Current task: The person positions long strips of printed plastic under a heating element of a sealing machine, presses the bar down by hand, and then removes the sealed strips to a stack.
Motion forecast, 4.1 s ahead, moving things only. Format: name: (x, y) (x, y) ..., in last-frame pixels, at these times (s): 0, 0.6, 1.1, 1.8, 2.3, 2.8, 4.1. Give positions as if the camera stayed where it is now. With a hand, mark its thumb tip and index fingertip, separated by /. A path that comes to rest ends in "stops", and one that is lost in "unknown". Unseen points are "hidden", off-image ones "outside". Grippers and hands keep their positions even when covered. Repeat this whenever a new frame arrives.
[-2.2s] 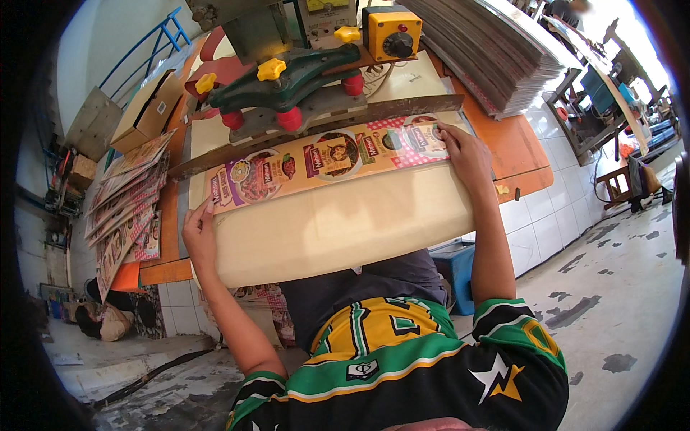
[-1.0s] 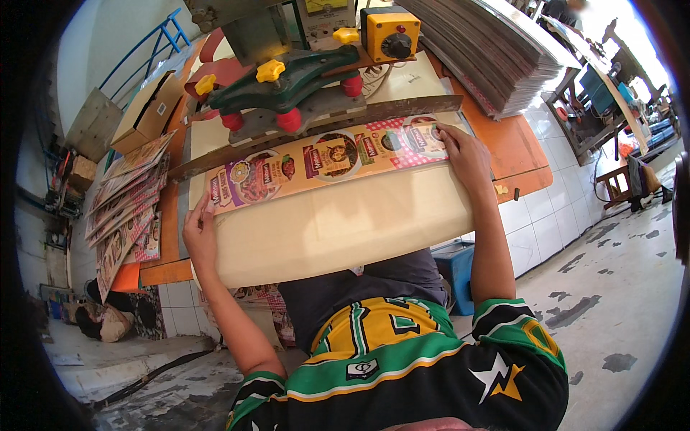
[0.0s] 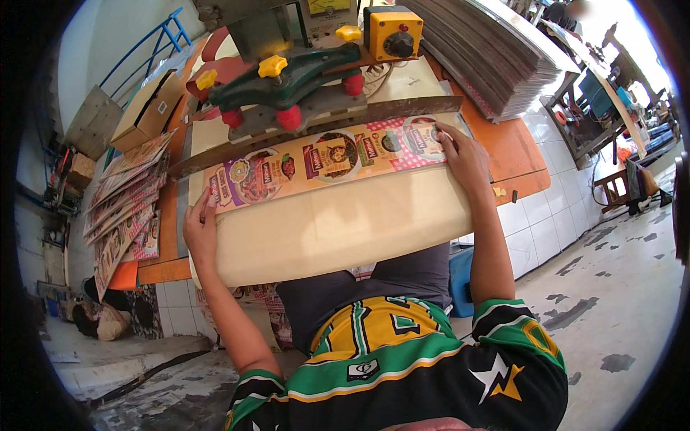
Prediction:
long printed plastic strip: (325, 159) (324, 158) (325, 159) (324, 159) (326, 166) stops
left hand: (211, 198)/(206, 188) (211, 199)/(207, 186) (210, 201)/(206, 187) (208, 204)/(201, 194) (197, 207)/(193, 194) (194, 218)/(188, 204) (178, 218)/(176, 216)
right hand: (441, 135)/(440, 127) (437, 136)/(438, 127) (438, 136)/(441, 125) (444, 136)/(445, 117) (455, 132)/(460, 110) (472, 136)/(469, 112) (467, 136)/(458, 136)

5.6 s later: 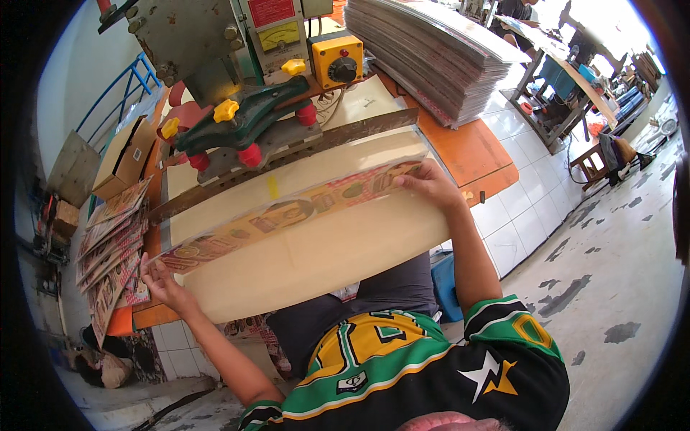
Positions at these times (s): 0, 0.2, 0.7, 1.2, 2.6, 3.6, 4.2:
long printed plastic strip: (281, 215) (267, 226) (237, 251) (239, 251) (239, 251) (240, 253) (242, 258)
left hand: (155, 265)/(149, 257) (149, 268)/(134, 267) (203, 265)/(191, 251) (359, 207)/(350, 198) (379, 202)/(368, 195) (382, 209)/(365, 208) (379, 238)/(362, 239)
right hand: (395, 181)/(385, 170) (372, 199)/(364, 190) (345, 225)/(338, 219) (348, 229)/(340, 224) (354, 225)/(344, 222) (355, 228)/(346, 223) (353, 246)/(345, 240)

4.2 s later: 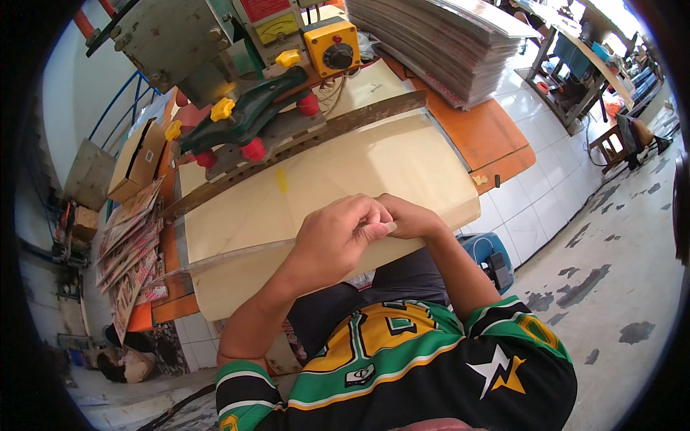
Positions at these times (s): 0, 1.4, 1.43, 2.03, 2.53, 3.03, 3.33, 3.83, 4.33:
long printed plastic strip: (250, 251) (385, 174) (389, 174) (402, 163) (419, 153) (415, 155) (412, 157) stops
left hand: (385, 227)/(368, 228) (257, 222)/(255, 222) (260, 219)/(260, 219) (279, 197)/(290, 185) (276, 194)/(292, 185) (286, 199)/(288, 179) (285, 203)/(282, 181) (280, 208)/(286, 192) (284, 209)/(290, 206)
right hand: (363, 235)/(355, 228) (468, 114)/(477, 97) (450, 121)/(457, 100) (296, 186)/(286, 170) (294, 186)/(279, 168) (298, 196)/(291, 181) (294, 197)/(291, 184) (290, 208)/(288, 197) (301, 213)/(287, 201)

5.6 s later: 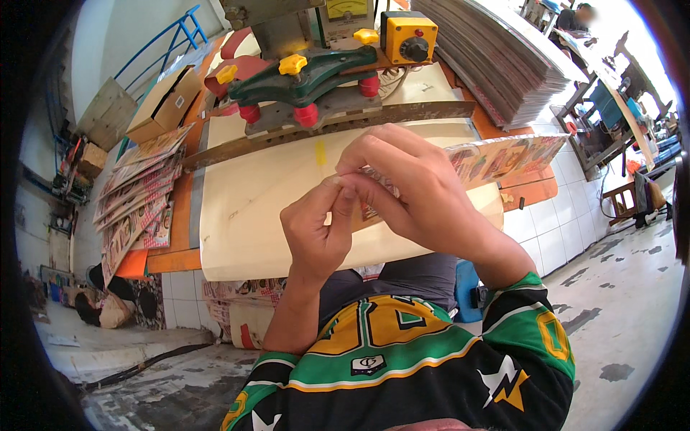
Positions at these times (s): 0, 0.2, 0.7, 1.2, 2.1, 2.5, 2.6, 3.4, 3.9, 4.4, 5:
long printed plastic strip: (466, 168) (466, 168) (475, 170) (488, 166) (293, 224) (291, 219) (286, 219) (286, 229) (279, 229) (283, 215) (258, 202)
thin clear plastic offcut: hidden hidden hidden hidden (531, 153) (490, 169) (473, 177) (477, 173) (479, 171) (475, 171) (528, 151)
left hand: (352, 186)/(352, 183) (354, 193)/(355, 191) (361, 210)/(363, 195) (368, 227)/(377, 206) (137, 251)/(141, 239) (136, 245)/(142, 235) (135, 247)/(140, 237) (133, 248)/(136, 238) (136, 253)/(137, 240) (134, 251)/(138, 240) (131, 259)/(133, 247)
right hand: (354, 182)/(356, 169) (359, 186)/(358, 178) (375, 188)/(377, 182) (415, 183)/(417, 176) (605, 130)/(603, 135) (524, 134)/(509, 116) (497, 161)/(471, 134) (453, 197)/(454, 198) (489, 154)/(488, 152) (512, 149)/(509, 146) (550, 144)/(545, 137)

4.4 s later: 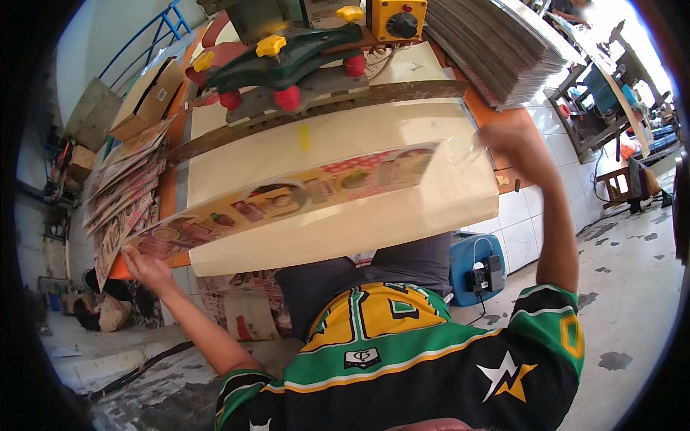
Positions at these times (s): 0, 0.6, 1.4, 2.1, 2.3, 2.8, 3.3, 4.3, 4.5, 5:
long printed plastic strip: (272, 201) (247, 189) (245, 200) (304, 233) (315, 263) (308, 198) (223, 217) (125, 159) (124, 160) (128, 155)
thin clear plastic offcut: (470, 153) (524, 134) (551, 147) hidden hidden hidden hidden hidden hidden hidden
left hand: (123, 249)/(127, 238) (122, 258)/(123, 245) (132, 269)/(134, 258) (149, 246)/(155, 239) (162, 244)/(169, 235) (187, 269)/(193, 239) (228, 251)/(219, 229) (115, 171)/(122, 176) (111, 174)/(118, 178) (121, 166)/(114, 167)
right hand: (509, 131)/(506, 128) (547, 127)/(543, 119) (557, 149)/(559, 136) (457, 192)/(440, 187) (468, 192)/(449, 195) (468, 156)/(450, 160) (403, 199)/(397, 205) (426, 175)/(420, 180) stops

